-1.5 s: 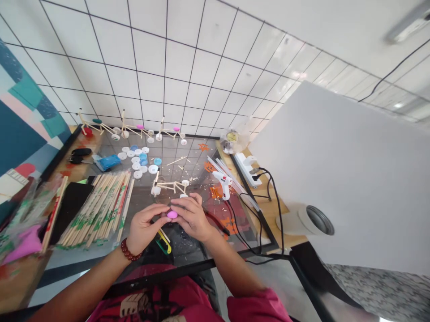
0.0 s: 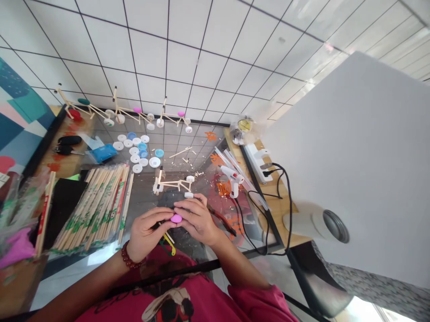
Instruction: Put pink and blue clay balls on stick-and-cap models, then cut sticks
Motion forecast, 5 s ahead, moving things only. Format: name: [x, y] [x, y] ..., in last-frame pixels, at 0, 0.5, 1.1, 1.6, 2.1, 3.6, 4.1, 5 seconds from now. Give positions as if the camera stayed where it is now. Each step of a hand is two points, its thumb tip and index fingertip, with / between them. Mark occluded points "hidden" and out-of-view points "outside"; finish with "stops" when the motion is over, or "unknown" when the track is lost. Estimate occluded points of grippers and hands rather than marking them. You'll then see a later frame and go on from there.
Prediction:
pink clay ball: [176, 218] [179, 215] [194, 192] [187, 181] [188, 177] [180, 180] stops
left hand: [173, 219]/[178, 217] [172, 218]/[174, 212] [158, 208]/[150, 189] unknown
right hand: [177, 222]/[172, 212] [177, 223]/[174, 209] [191, 196]/[191, 189] [188, 183]/[188, 177] [189, 181]/[188, 175] [183, 186]/[179, 179] stops

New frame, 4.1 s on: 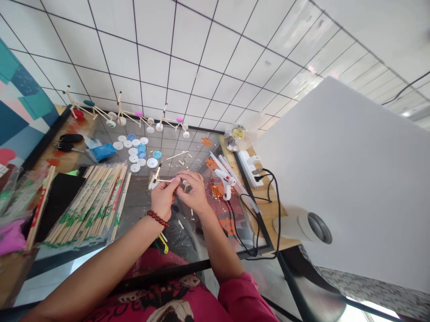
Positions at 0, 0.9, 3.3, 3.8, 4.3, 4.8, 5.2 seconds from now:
left hand: [182, 176]/[174, 187] [182, 177]/[174, 187] [168, 186]/[164, 175] [168, 181]/[166, 181] [168, 181]/[166, 183] [152, 195]/[145, 186] [172, 186]/[171, 186]
right hand: [178, 186]/[174, 180] [178, 186]/[175, 179] [173, 184]/[171, 179] [172, 184]/[171, 180] [169, 187]/[173, 170] [171, 188]/[172, 180] [172, 186]/[173, 181]

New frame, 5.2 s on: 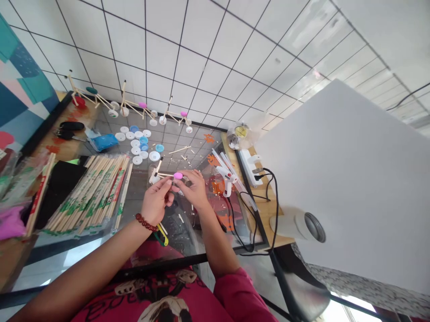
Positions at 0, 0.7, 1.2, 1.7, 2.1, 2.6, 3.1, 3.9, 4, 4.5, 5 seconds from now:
pink clay ball: [178, 176] [193, 173] [190, 172] [189, 171] [178, 174] stops
left hand: [175, 179]/[174, 179] [176, 179]/[175, 177] [175, 181]/[174, 178] [179, 180]/[178, 177] [179, 179]/[179, 180] [175, 178]/[176, 179] [176, 174]/[178, 180] [185, 175]/[178, 181] [185, 175]/[178, 181] [183, 176]/[178, 181] [174, 174]/[177, 180]
right hand: [174, 179]/[175, 175] [207, 184]/[202, 181] [192, 176]/[188, 171] [192, 171]/[188, 174] [178, 179]/[180, 174] [178, 179]/[179, 175] [180, 180]/[181, 177] [182, 183]/[179, 179] [183, 183]/[179, 179] [182, 184]/[178, 180] [179, 182]/[179, 175]

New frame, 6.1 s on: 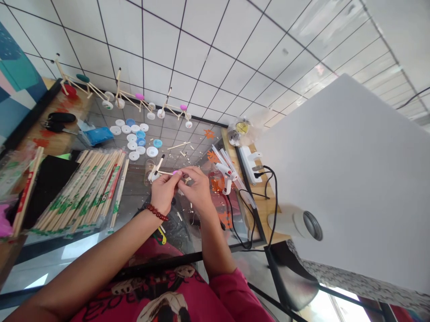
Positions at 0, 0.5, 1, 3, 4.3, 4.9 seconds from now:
left hand: [183, 170]/[176, 183] [182, 172]/[178, 181] [172, 168]/[175, 179] [158, 179]/[155, 164] [172, 173]/[175, 167] [170, 188]/[171, 177]

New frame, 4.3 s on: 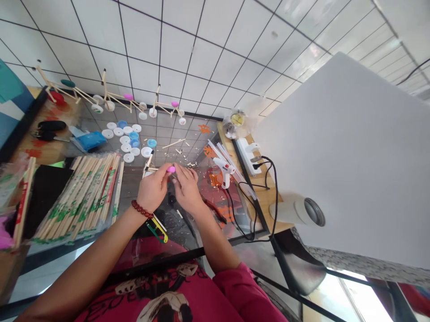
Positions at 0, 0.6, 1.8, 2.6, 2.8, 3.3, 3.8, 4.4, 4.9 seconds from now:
left hand: [168, 173]/[171, 165] [167, 187]/[166, 176] [172, 165]/[173, 174] [175, 170]/[174, 175] [174, 170]/[173, 177] [172, 170]/[172, 179] [172, 170]/[172, 181] [169, 170]/[171, 179] [168, 171]/[170, 178]

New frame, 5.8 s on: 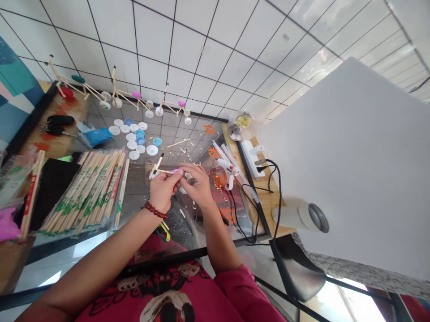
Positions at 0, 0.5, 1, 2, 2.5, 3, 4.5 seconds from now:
left hand: [186, 169]/[177, 179] [185, 171]/[180, 174] [177, 169]/[179, 175] [157, 179]/[148, 162] [161, 183]/[153, 165] [161, 184]/[152, 165] [181, 183]/[179, 177]
right hand: [180, 177]/[177, 171] [182, 179]/[177, 170] [182, 181]/[178, 167] [168, 179]/[175, 160] [177, 175]/[174, 169] [176, 177]/[177, 165] [178, 177]/[179, 170]

